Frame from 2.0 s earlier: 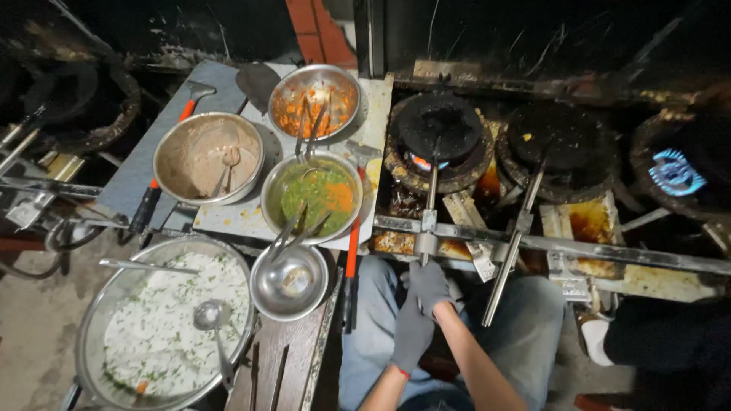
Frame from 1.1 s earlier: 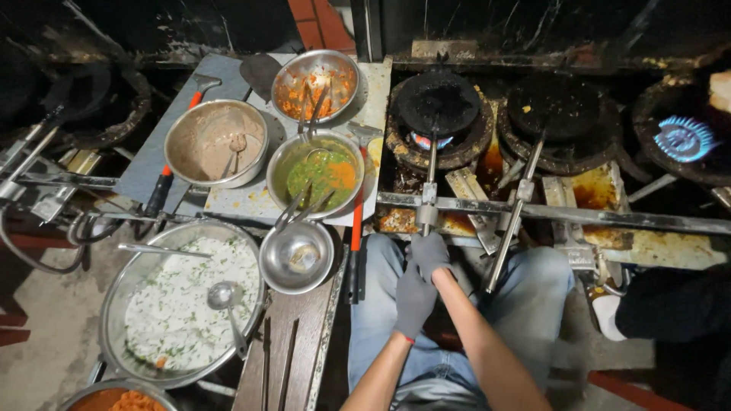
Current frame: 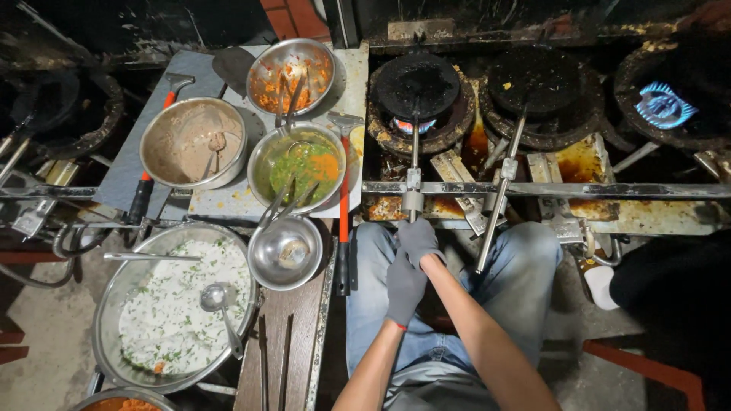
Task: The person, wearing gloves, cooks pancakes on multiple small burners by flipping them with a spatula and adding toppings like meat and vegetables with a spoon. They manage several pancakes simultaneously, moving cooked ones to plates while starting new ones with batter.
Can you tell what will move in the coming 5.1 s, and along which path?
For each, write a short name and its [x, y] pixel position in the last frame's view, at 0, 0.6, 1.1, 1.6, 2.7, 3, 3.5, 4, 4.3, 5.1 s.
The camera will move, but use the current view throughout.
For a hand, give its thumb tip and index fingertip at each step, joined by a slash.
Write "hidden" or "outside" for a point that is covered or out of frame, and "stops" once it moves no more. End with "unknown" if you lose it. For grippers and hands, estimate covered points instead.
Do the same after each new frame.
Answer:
right hand: [402, 221]/[405, 230] [400, 220]/[403, 230] [400, 219]/[400, 230] [400, 221]/[401, 233] [401, 218]/[408, 222] [400, 218]/[419, 212] [399, 219]/[420, 214] stops

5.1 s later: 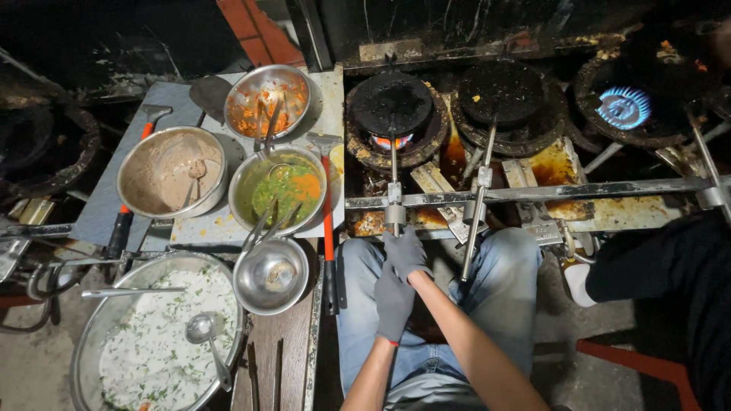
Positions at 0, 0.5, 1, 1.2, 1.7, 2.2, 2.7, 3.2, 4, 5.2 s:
black long-handled pancake press lid: [392, 107] [390, 107] [386, 109] [391, 112] [388, 108] [382, 114] [378, 119] [379, 125] [373, 94] hidden
orange-handled metal spatula: [328, 223] [328, 223] [328, 223] [328, 223] [328, 223] [328, 223] [328, 223] [336, 230] [350, 234] [338, 177]
pancake: hidden hidden hidden hidden hidden hidden hidden hidden [373, 117] [384, 87]
left hand: [408, 272]/[397, 256] [409, 272]/[397, 259] [406, 272]/[394, 257] [406, 273]/[388, 255] [407, 268]/[407, 276] [396, 260]/[382, 250] [374, 293]/[361, 272] [340, 275]/[345, 276] [343, 299]/[335, 278] [329, 202]/[330, 182]
right hand: [385, 233]/[402, 233] [384, 233]/[401, 234] [380, 222]/[400, 224] [382, 206]/[386, 223] [384, 221]/[385, 239] [381, 215]/[383, 226] [377, 218]/[399, 219] [373, 302]/[388, 302] [384, 218]/[392, 215] outside/[382, 14]

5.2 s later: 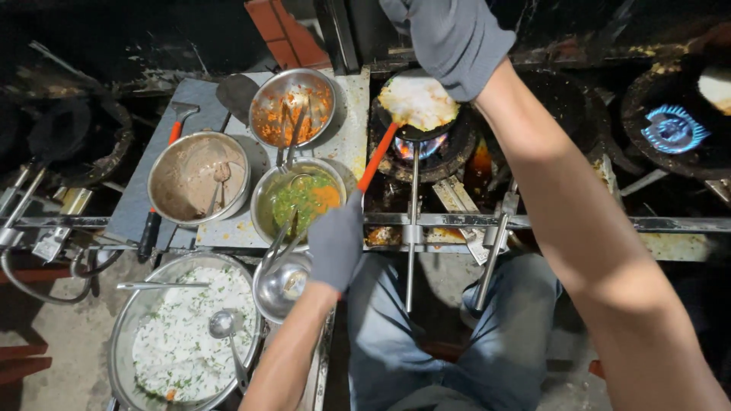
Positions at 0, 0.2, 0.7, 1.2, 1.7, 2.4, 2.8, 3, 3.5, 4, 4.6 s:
black long-handled pancake press lid: hidden hidden hidden [422, 42] [429, 34] [426, 29] [428, 22] [428, 30] stops
orange-handled metal spatula: [365, 183] [360, 179] [386, 176] [398, 190] [390, 193] [399, 178] [406, 200] [388, 197] [377, 177] [380, 179] [383, 186]
pancake: [419, 102] [420, 103] [423, 91] [418, 96] [398, 98] [414, 97] [440, 102] [425, 113] [420, 106] [414, 98] [414, 104]
left hand: [355, 211]/[357, 191] [345, 204]/[350, 189] [378, 197]/[377, 193] [385, 209]/[400, 213] [379, 224]/[391, 224] [398, 213]/[388, 193] [381, 258]/[379, 229] [367, 248]/[364, 227] [355, 225]/[356, 202] [367, 231]/[362, 209] [372, 233]/[363, 212]
right hand: [425, 9]/[421, 26] [429, 6]/[426, 24] outside/[446, 17] [446, 4]/[444, 23] outside/[456, 2] outside/[445, 3] outside outside outside outside/[450, 1] outside

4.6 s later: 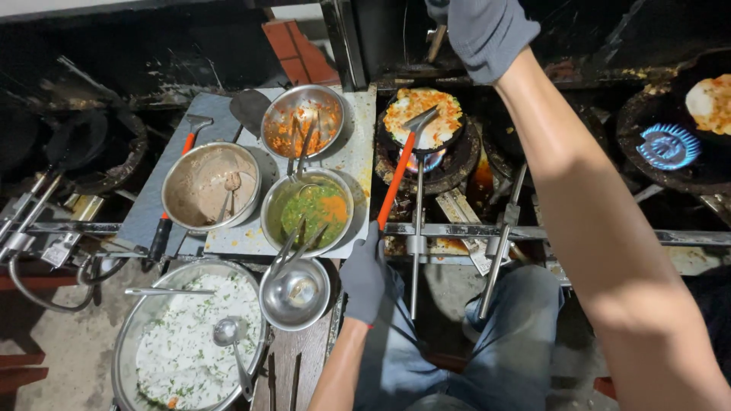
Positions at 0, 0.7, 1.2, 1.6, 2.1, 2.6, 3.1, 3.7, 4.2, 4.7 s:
black long-handled pancake press lid: [432, 56] [430, 72] [425, 91] [404, 132] [409, 145] [422, 138] stops
orange-handled metal spatula: [391, 196] [384, 222] [363, 221] [353, 222] stops
small metal ladle: [312, 241] [312, 241] [312, 241] [312, 241] [312, 241] [317, 222] [284, 236] [296, 240] [299, 238] [306, 238]
long metal spoon: [291, 239] [291, 239] [291, 239] [291, 239] [290, 240] [295, 225] [271, 228] stops
left hand: [380, 242]/[372, 221] [377, 274]/[367, 254] [365, 281]/[353, 251] [329, 289]/[322, 280] [294, 274]/[292, 259] [305, 230]/[307, 220] [274, 275]/[276, 252] [260, 254]/[269, 250] [258, 256]/[270, 252] [292, 266]/[290, 251]
right hand: [453, 3]/[458, 24] [436, 14]/[454, 48] [445, 98]/[463, 114] [414, 309]/[419, 308] [399, 313]/[398, 298] [409, 293]/[414, 282] [408, 292]/[409, 289] stops

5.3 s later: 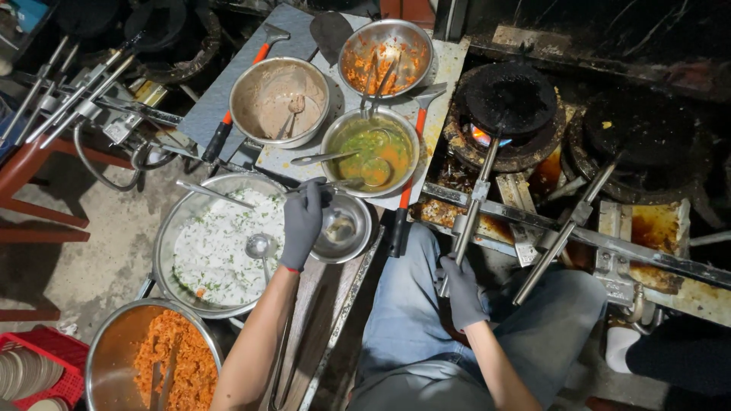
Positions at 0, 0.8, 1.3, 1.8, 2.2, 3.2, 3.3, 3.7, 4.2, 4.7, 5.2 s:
black long-handled pancake press lid: [509, 103] [509, 103] [513, 104] [559, 57] outside hidden hidden hidden hidden hidden [526, 10]
small metal ladle: [346, 184] [351, 182] [368, 164] [452, 110] [492, 73] [499, 45] [503, 45] [511, 71] [511, 68] [514, 62] [521, 81]
left hand: [314, 182]/[326, 185] [304, 182]/[319, 182] [315, 160]/[332, 161] [405, 100]/[414, 108] [454, 64]/[457, 82] [477, 53]/[478, 47] [477, 43]/[477, 43] [488, 66]/[485, 73] [488, 73]/[488, 73] [490, 68]/[491, 67] [499, 85]/[498, 81]
right hand: [444, 261]/[445, 257] [441, 281]/[449, 269] [434, 283]/[449, 291] [531, 227]/[544, 226] outside outside outside outside outside outside outside

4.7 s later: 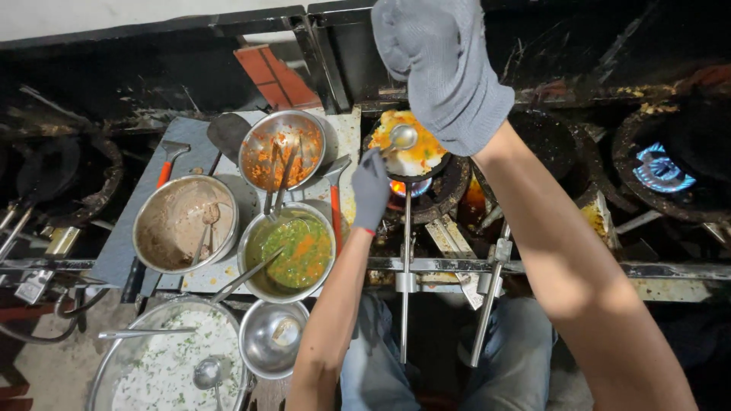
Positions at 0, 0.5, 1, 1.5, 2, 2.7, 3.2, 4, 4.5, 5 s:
black long-handled pancake press lid: hidden [397, 94] [395, 97] [402, 97] [403, 94] [402, 98] hidden hidden [425, 126] [412, 169]
small metal ladle: [395, 144] [405, 159] [388, 132] [372, 141] [409, 160] [392, 152] [402, 142] [391, 119] [309, 230] [288, 286]
left hand: [377, 153]/[380, 150] [388, 166]/[388, 161] [368, 135]/[371, 134] [359, 152]/[360, 148] [387, 167]/[389, 162] [380, 158]/[383, 155] [392, 149]/[393, 146] [373, 130]/[376, 128] [271, 263]/[283, 248] [400, 371]/[401, 369]
right hand: [418, 75]/[416, 65] [415, 77]/[412, 65] [427, 75]/[426, 59] [428, 79]/[430, 61] [429, 87]/[433, 65] [427, 94]/[434, 67] [430, 91]/[433, 69] [433, 84]/[439, 80] [421, 195]/[433, 204] [404, 353]/[405, 349]

